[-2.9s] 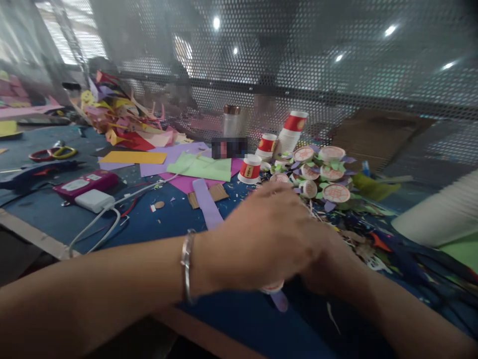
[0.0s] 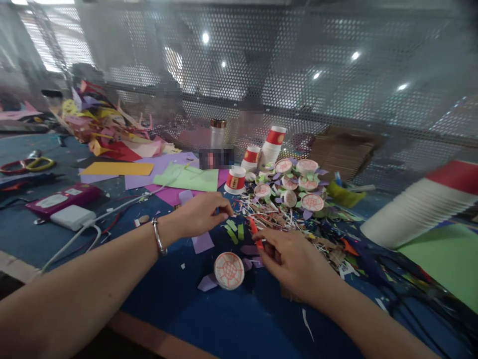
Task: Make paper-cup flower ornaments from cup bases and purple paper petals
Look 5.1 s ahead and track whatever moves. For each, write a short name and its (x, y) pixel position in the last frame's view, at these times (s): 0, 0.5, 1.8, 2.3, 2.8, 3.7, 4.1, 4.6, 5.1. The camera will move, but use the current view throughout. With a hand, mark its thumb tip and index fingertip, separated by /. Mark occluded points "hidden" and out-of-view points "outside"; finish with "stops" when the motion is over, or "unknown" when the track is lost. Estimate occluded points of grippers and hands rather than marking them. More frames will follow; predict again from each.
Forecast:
patterned cup base with purple petals: (229, 270) (230, 269) (241, 200) (243, 204) (245, 213) (249, 223) (249, 225) stops
blue hot glue gun: (362, 255) (362, 255) (362, 255) (387, 226) (338, 219) (331, 233) (330, 236) (330, 240) (330, 241)
slim red-orange pen: (255, 234) (261, 239) (267, 233) stops
left hand: (228, 214)/(231, 218) (231, 270)/(229, 252) (248, 196)/(241, 194) (250, 203)/(239, 198) (252, 210)/(240, 203) (257, 221)/(246, 214) (257, 224)/(249, 218) stops
right hand: (263, 249)/(253, 241) (270, 242)/(262, 244) (361, 252)/(367, 252) (377, 232)/(392, 251) (324, 220)/(341, 246) (314, 241)/(331, 272) (311, 244)/(297, 242) stops

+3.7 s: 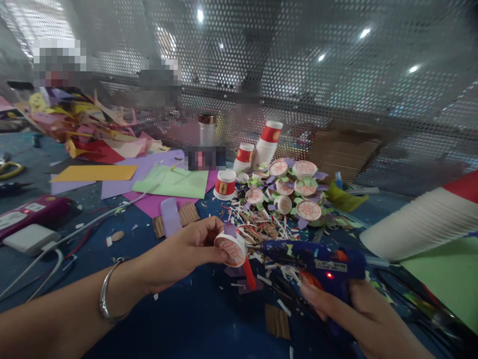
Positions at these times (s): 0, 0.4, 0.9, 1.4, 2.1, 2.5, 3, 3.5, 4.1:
blue hot glue gun: (325, 266) (323, 269) (324, 272) (323, 274) (336, 280) (331, 281) (330, 281) (329, 283) (322, 281)
right hand: (303, 280)/(323, 317) (301, 281)/(286, 270) (301, 280)/(287, 267) (302, 283)/(286, 266) (307, 291)/(292, 291) (303, 295)/(287, 284) (303, 293)/(289, 280) (302, 292)/(291, 289) (300, 284)/(288, 285)

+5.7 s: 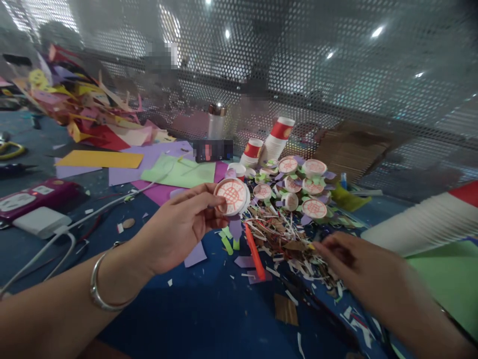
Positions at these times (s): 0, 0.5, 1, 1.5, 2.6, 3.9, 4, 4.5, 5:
patterned cup base with purple petals: (232, 197) (223, 190) (224, 192) (223, 191) (240, 220) (251, 274) (254, 266) (251, 250) (249, 249)
slim red-orange pen: (255, 252) (255, 252) (255, 252) (249, 261) (258, 269) stops
small green paper strip: hidden hidden hidden hidden (279, 221) (265, 234) (262, 237) (258, 234) (262, 240)
left hand: (225, 198)/(221, 197) (219, 191)/(217, 189) (222, 192)/(218, 190) (221, 192)/(218, 189) (243, 228)/(238, 218) (254, 290)/(247, 260) (256, 282)/(248, 259) (253, 261)/(257, 251) (245, 257)/(250, 256)
right hand: (303, 243)/(311, 252) (228, 230)/(226, 228) (227, 230)/(226, 228) (233, 231)/(232, 231) (269, 222)/(272, 224) (262, 221)/(267, 219) (260, 222)/(264, 221) (256, 230)/(260, 223) (260, 235)/(264, 228)

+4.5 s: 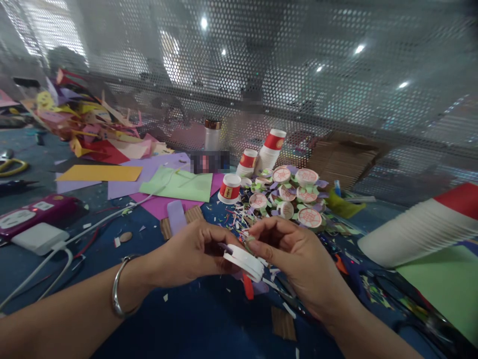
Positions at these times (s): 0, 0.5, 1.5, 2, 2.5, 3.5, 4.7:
patterned cup base with purple petals: (243, 262) (242, 260) (242, 266) (240, 268) (241, 265) (235, 247) (208, 201)
small green paper strip: (250, 245) (253, 252) (248, 250) (248, 250) (247, 249) (243, 232) hidden
left hand: (246, 273)/(250, 263) (239, 269)/(244, 267) (250, 276)/(244, 276) (248, 276)/(239, 277) (246, 271)/(231, 274) (234, 250)/(223, 251) (215, 205)/(209, 201)
right hand: (247, 242)/(252, 235) (250, 247)/(255, 239) (249, 245)/(248, 238) (247, 249)/(246, 240) (247, 248)/(244, 239) (254, 232)/(252, 225) (232, 243)/(226, 243)

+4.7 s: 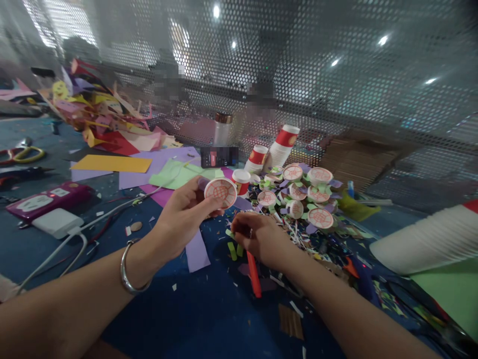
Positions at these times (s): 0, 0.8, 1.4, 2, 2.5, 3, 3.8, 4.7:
patterned cup base with purple petals: (220, 194) (239, 230) (245, 253) (245, 256) (245, 254) (251, 261) (248, 272) (252, 233)
small green paper strip: (232, 234) (280, 239) (262, 259) (261, 263) (260, 259) (263, 254) hidden hidden
left hand: (228, 199)/(221, 195) (242, 236)/(235, 233) (242, 260)/(244, 247) (240, 265)/(246, 251) (245, 262)/(243, 247) (248, 261)/(252, 258) (257, 269)/(267, 245) (254, 240)/(248, 229)
right hand: (240, 238)/(235, 238) (278, 242)/(280, 234) (260, 262)/(261, 241) (260, 266)/(259, 244) (265, 258)/(264, 235) (261, 256)/(260, 246) (277, 258)/(271, 243) (262, 260)/(262, 252)

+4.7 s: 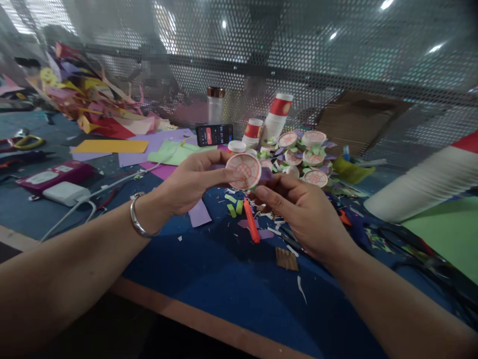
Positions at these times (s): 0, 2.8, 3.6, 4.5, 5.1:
patterned cup base with purple petals: (243, 172) (244, 188) (249, 197) (249, 198) (250, 194)
blue hot glue gun: (356, 227) hidden (347, 206) (342, 208) (344, 204)
left hand: (245, 174)/(240, 169) (241, 187)/(239, 177) (241, 197)/(244, 186) (241, 198)/(245, 188) (248, 194)/(243, 184)

